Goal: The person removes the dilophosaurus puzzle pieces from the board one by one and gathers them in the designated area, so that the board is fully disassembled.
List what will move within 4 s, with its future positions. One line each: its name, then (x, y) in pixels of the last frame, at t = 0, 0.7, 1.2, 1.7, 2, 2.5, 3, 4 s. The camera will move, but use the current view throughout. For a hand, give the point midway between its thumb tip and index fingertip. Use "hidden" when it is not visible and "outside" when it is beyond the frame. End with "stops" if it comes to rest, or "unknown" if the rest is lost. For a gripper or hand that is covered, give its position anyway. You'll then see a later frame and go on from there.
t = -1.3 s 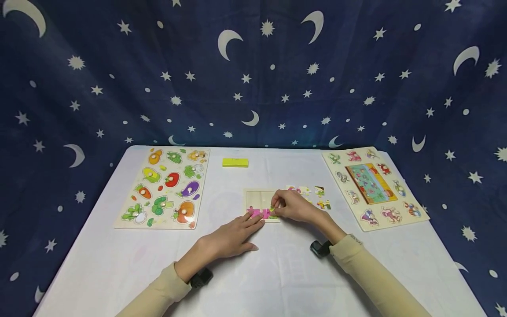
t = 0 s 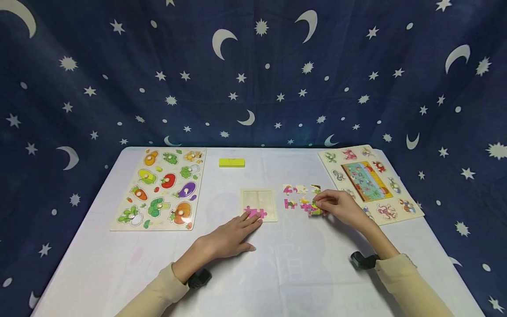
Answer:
green and pink jigsaw piece: (315, 210) (325, 218) stops
pink jigsaw piece: (261, 213) (261, 213) (261, 213) (261, 213) (261, 213) (259, 213) (261, 210) (306, 216)
right hand: (318, 204) (328, 212) (304, 208) (274, 208) (264, 210) (262, 214) (267, 209) (312, 213)

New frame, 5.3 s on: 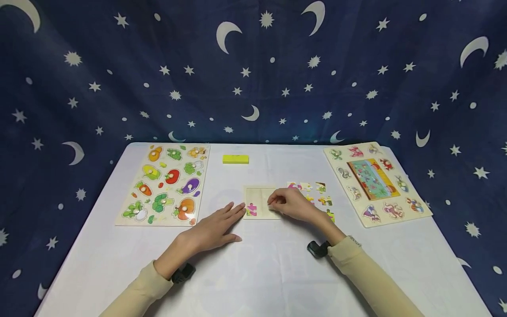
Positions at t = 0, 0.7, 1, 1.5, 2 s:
pink jigsaw piece with green corner: (251, 210) (252, 209) (251, 209) (265, 210) (290, 212)
right hand: (271, 207) (254, 209) (253, 209) (266, 205) (293, 207)

